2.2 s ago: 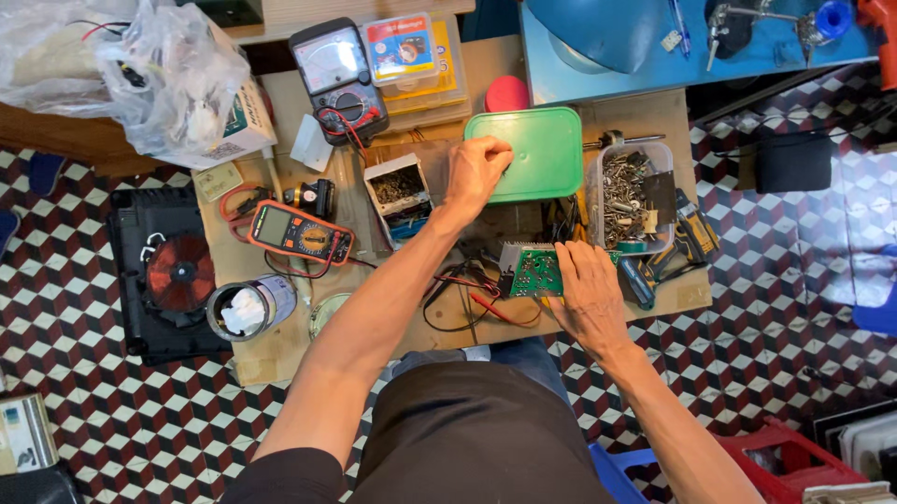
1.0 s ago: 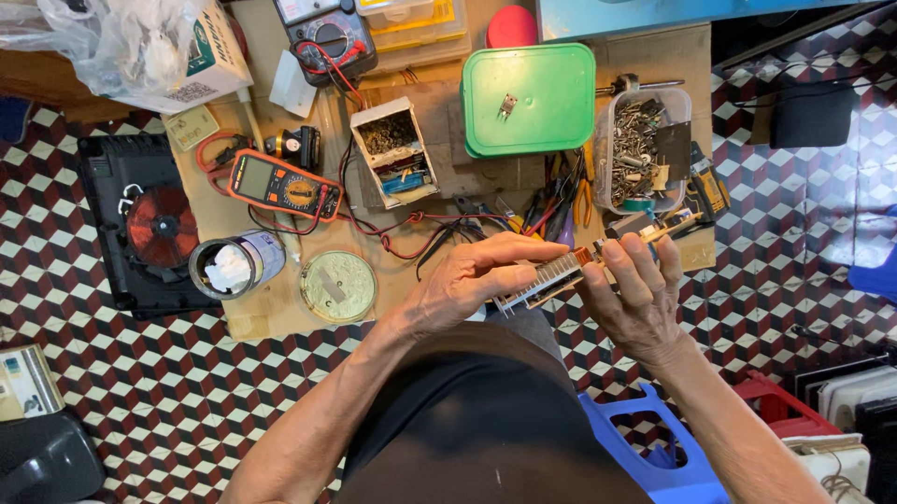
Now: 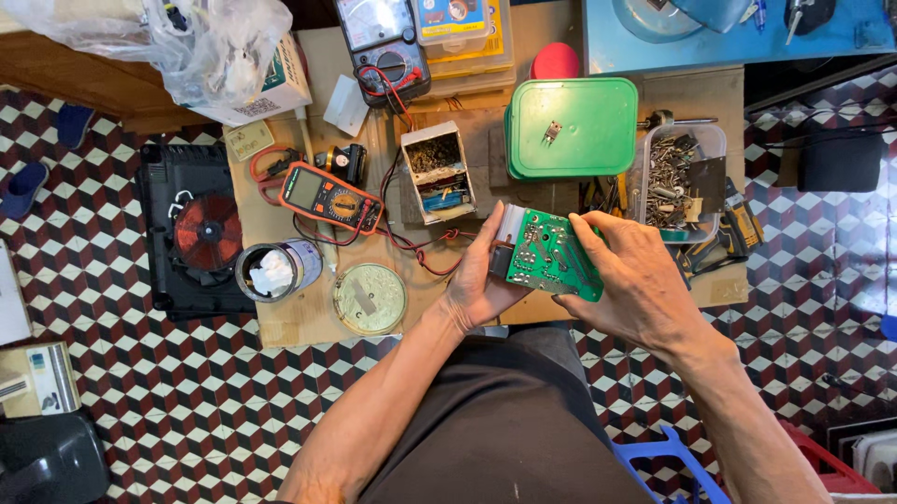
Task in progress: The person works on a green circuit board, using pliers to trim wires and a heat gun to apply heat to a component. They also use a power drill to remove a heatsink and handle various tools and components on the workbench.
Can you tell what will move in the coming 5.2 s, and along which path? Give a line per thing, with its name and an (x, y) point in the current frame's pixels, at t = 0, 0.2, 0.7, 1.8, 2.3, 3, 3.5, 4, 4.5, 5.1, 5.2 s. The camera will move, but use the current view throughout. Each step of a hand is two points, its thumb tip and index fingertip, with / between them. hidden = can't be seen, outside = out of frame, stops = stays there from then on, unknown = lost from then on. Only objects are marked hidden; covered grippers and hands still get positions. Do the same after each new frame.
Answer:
green circuit board: (555, 255) (560, 246) (606, 171) (618, 134) (621, 138) (635, 196) (616, 216) (631, 249) (548, 286) (529, 306) (528, 307)
finned aluminium heatsink: (512, 225) (519, 213) (536, 122) (549, 89) (555, 92) (624, 136) (595, 156) (581, 195) (512, 235) (503, 261) (503, 263)
left hand: (498, 203)/(539, 218) (501, 198)/(548, 210) (523, 105)/(577, 107) (533, 81)/(574, 87) (546, 76)/(584, 83) (645, 130)/(628, 131) (593, 138)/(606, 161) (556, 181)/(575, 201) (499, 243)/(521, 233) (479, 267)/(505, 261) (479, 266)/(508, 261)
right hand: (566, 300)/(574, 215) (570, 293)/(583, 204) (620, 232)/(668, 126) (630, 192)/(669, 97) (631, 200)/(669, 108) (615, 251)/(655, 154) (613, 278)/(636, 189) (655, 284)/(608, 240) (581, 297)/(543, 313) (552, 323)/(519, 334) (551, 326)/(520, 334)

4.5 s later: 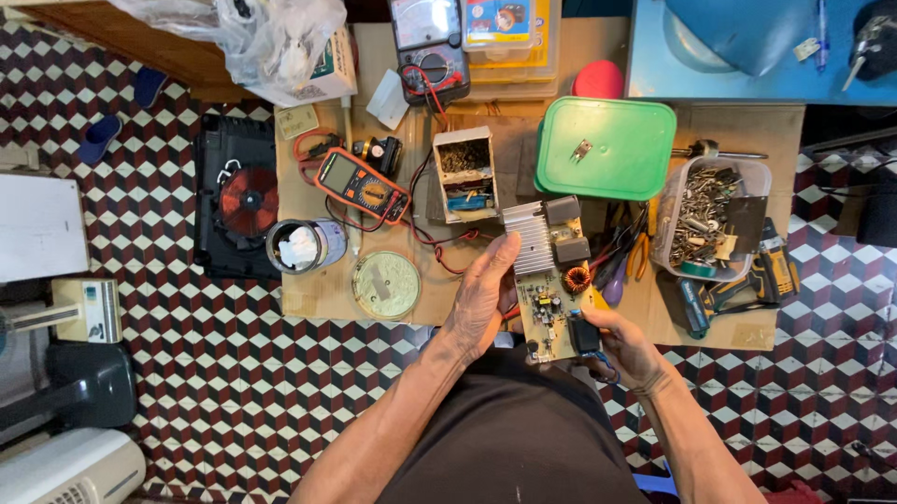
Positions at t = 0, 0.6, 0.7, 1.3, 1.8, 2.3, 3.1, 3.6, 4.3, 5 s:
green circuit board: (556, 291) (536, 309) (535, 310) (540, 310) (563, 321) (589, 317) (579, 316) (613, 302) (592, 296) (580, 279)
finned aluminium heatsink: (528, 237) (518, 262) (518, 264) (527, 266) (568, 278) (598, 283) (579, 277) (547, 264) (523, 266) (512, 282)
yellow and black cordless drill: (748, 286) (748, 286) (748, 286) (748, 286) (748, 286) (748, 286) (748, 286) (748, 286) (748, 286) (727, 274)
left hand: (510, 240)/(536, 235) (491, 263)/(520, 261) (491, 261)/(523, 262) (502, 261)/(530, 268) (541, 271)/(562, 274) (573, 272)/(592, 275) (558, 269)/(572, 279) (559, 262)/(579, 271) (547, 282)/(558, 270) (548, 286)/(545, 268)
right hand: (590, 309)/(551, 319) (557, 330)/(524, 336) (556, 333)/(525, 336) (559, 330)/(526, 334) (566, 342)/(542, 328) (580, 341)/(557, 320) (567, 338)/(547, 338) (635, 339)/(651, 284) (612, 317)/(642, 267) (731, 277)/(728, 280)

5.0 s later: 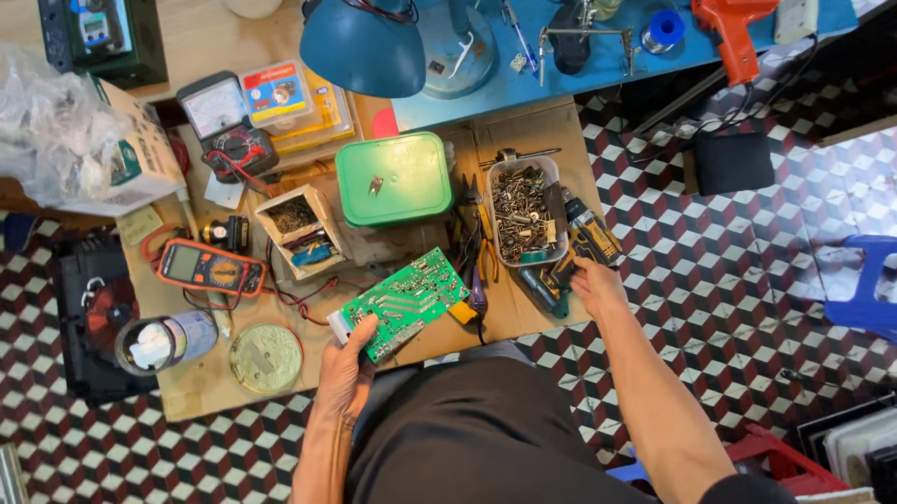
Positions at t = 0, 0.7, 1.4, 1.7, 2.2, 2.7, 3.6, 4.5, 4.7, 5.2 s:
finned aluminium heatsink: (339, 326) (321, 319) (342, 303) (348, 304) (351, 304) stops
yellow and black cordless drill: (576, 255) (580, 240) (560, 413) (471, 398) (452, 375) (430, 371) (415, 361) stops
left hand: (369, 320)/(374, 303) (348, 319)/(355, 302) (362, 309)/(374, 297) (370, 312)/(387, 298) (372, 313)/(388, 289) stops
right hand: (579, 257)/(580, 260) (566, 245)/(579, 243) (563, 404)/(577, 368) (460, 397)/(466, 382) (441, 387)/(445, 384) (425, 392)/(422, 378) (402, 381)/(409, 379) (408, 385)/(414, 385) (406, 385)/(412, 389) (404, 377)/(414, 382)

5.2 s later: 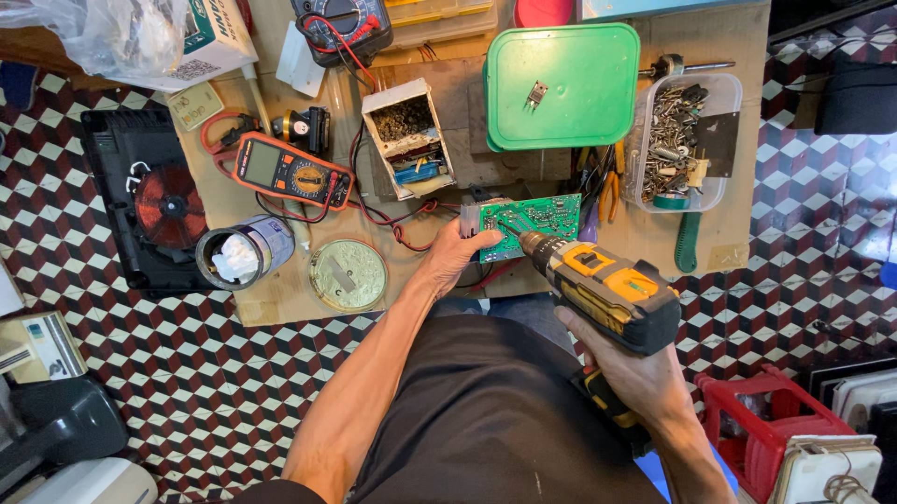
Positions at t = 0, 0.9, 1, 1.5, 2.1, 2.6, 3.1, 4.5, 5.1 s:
finned aluminium heatsink: (469, 221) (468, 216) (468, 216) (469, 215) (471, 215) (456, 208) (438, 212) (530, 186) (550, 162)
yellow and black cordless drill: (607, 301) (595, 289) (596, 289) (598, 289) (595, 289) (642, 307) (756, 381) (702, 193) (761, 201)
left hand: (499, 236)/(504, 207) (496, 232)/(498, 215) (495, 232)/(499, 215) (499, 231)/(500, 198) (501, 234)/(495, 193) (468, 212)/(482, 204) (436, 219)/(443, 214) (495, 203)/(528, 174) (526, 199)/(540, 140)
right hand: (565, 316)/(570, 321) (552, 304)/(561, 318) (552, 304)/(562, 319) (554, 305)/(561, 317) (554, 305)/(562, 314) (597, 318)/(596, 309) (710, 363)/(721, 340) (683, 189)/(682, 189) (599, 185)/(592, 182)

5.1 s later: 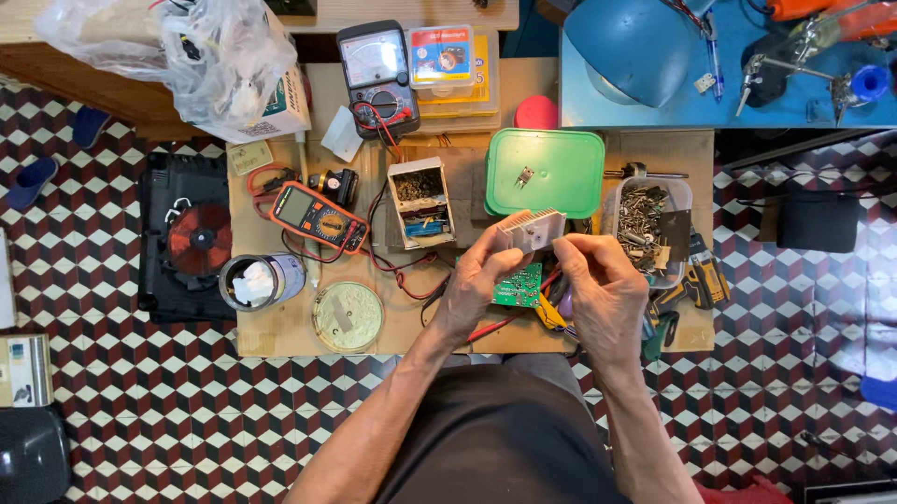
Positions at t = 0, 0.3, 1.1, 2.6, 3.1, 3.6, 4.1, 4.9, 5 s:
finned aluminium heatsink: (533, 232) (531, 210) (537, 182) (524, 227) (527, 230) (526, 233) (521, 236) stops
left hand: (514, 254)/(528, 218) (520, 248)/(524, 201) (529, 219)/(525, 165) (494, 188)/(518, 219) (496, 191)/(516, 223) (497, 194)/(518, 225) (496, 198)/(512, 231) (495, 196)/(516, 213) (492, 200)/(513, 215)
right hand: (564, 250)/(561, 249) (543, 225)/(541, 222) (549, 198)/(541, 202) (535, 209)/(533, 208) (533, 211)/(532, 215) (535, 214)/(534, 218) (528, 216)/(529, 220) stops

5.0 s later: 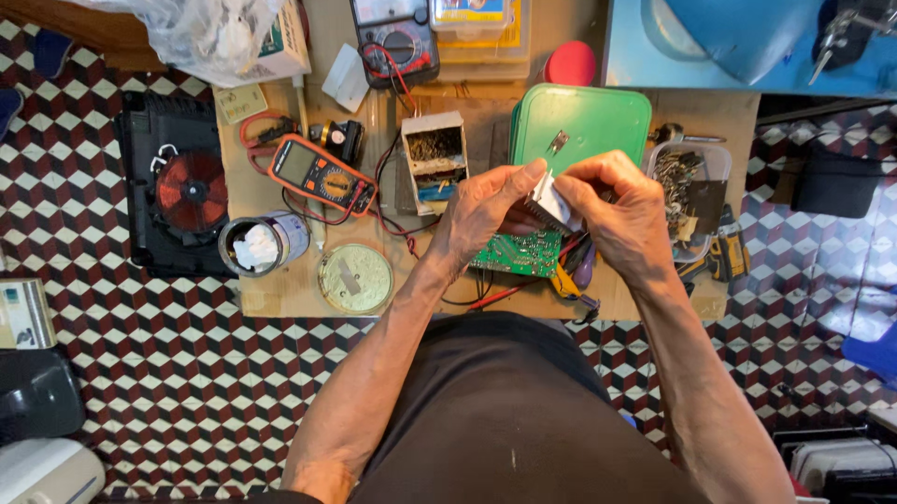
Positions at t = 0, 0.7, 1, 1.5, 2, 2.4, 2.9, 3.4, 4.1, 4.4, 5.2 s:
left hand: (529, 169)/(544, 182) (533, 169)/(545, 180) (533, 170)/(543, 180) (532, 168)/(544, 178) (534, 170)/(543, 179) (533, 169)/(542, 176) (537, 171)/(544, 174) (539, 175)/(542, 174) (544, 186)/(544, 178) (544, 185)/(546, 176) (541, 183)/(540, 162)

